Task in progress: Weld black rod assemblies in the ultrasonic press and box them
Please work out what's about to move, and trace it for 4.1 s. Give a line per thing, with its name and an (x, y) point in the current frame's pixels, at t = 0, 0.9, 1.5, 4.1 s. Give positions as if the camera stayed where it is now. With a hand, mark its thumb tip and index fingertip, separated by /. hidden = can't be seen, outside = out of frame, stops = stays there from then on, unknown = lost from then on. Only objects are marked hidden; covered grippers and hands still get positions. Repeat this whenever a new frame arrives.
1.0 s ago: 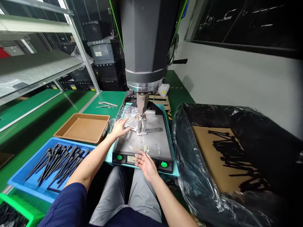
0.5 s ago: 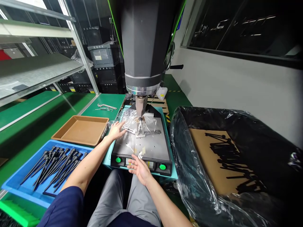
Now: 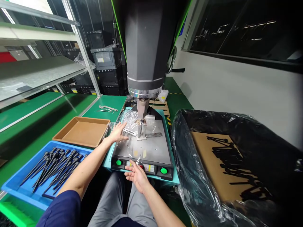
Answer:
clear plastic film sheet: (131, 134) (131, 133) (132, 132) (125, 133)
left hand: (128, 138)/(127, 122) (138, 131)/(136, 119) (129, 131)/(125, 121) (119, 174)/(124, 169)
right hand: (133, 162)/(130, 161) (129, 163)/(126, 163) (133, 179)/(133, 181) (163, 159)/(165, 154)

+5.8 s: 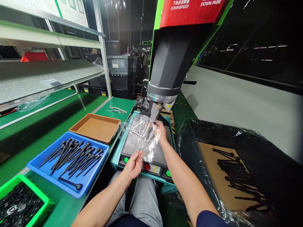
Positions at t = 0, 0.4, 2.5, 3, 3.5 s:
small black cap: hidden hidden hidden (20, 212) (88, 164)
right hand: (153, 125)/(154, 123) (168, 141)/(168, 142) unknown

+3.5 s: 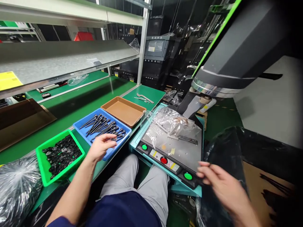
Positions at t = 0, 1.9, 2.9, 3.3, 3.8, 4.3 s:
black rod with rounded head: hidden (168, 155) (182, 155) (187, 160) (184, 132) hidden

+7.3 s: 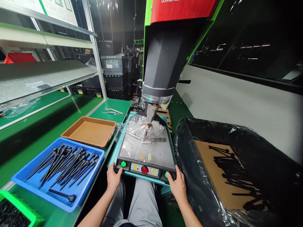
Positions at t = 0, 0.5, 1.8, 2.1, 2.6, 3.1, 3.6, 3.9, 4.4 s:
black rod with rounded head: (146, 133) (146, 133) (146, 133) (146, 133) (149, 131) (150, 144) (145, 162) (142, 160) (111, 141)
left hand: (121, 167)/(116, 163) (123, 165)/(118, 161) (140, 158)/(139, 159) (137, 155)/(138, 155) (135, 150)/(139, 148) (132, 142)/(132, 144) (139, 165)/(135, 162) (140, 172)/(141, 168) (111, 152)/(110, 151)
right hand: (170, 171)/(176, 165) (169, 175)/(175, 167) (175, 173)/(179, 167) (159, 157)/(157, 156) (148, 128)/(150, 124) (151, 138)/(151, 137) (149, 164)/(151, 156) (145, 152)/(145, 149) (135, 156)/(136, 151)

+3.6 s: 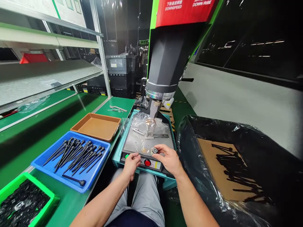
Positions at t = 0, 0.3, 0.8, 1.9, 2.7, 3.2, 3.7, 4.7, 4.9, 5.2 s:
black rod with rounded head: (148, 153) (145, 151) (116, 134) (107, 131) stops
black rod with rounded head: hidden hidden hidden hidden hidden hidden (174, 186) (140, 172) (141, 181) (149, 191)
small black cap: hidden hidden hidden hidden hidden (25, 198) (101, 151) (134, 160) (138, 161) (146, 171)
left hand: (142, 156)/(139, 153) (144, 160)/(145, 157) (116, 144)/(116, 143) (70, 150)/(66, 150) (38, 207)/(35, 207) (29, 194)/(18, 204) (100, 154)/(98, 150) (132, 162)/(134, 159) (136, 162)/(138, 160) (146, 173)/(148, 170)
right hand: (152, 153)/(154, 147) (148, 143)/(149, 141) (139, 146)/(140, 143) unknown

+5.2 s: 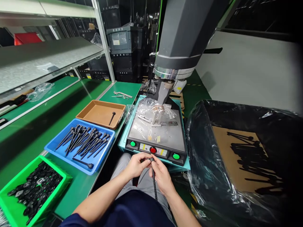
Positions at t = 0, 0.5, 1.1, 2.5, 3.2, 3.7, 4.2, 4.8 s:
black rod with rounded head: (154, 178) (169, 172) (172, 164) (160, 109) (158, 109) (157, 114) stops
left hand: (151, 161)/(153, 158) (149, 145)/(152, 140) (147, 139)/(150, 137) (143, 130)/(146, 130) (143, 130)/(145, 130) (140, 131)/(143, 130) (138, 132)/(141, 130) (140, 134)/(142, 129)
right hand: (152, 160)/(150, 155) (168, 155)/(166, 153) (173, 147)/(172, 145) (158, 108)/(160, 104) (158, 106)/(158, 107) (161, 116)/(162, 113) (174, 118)/(169, 119) (166, 119)/(169, 119)

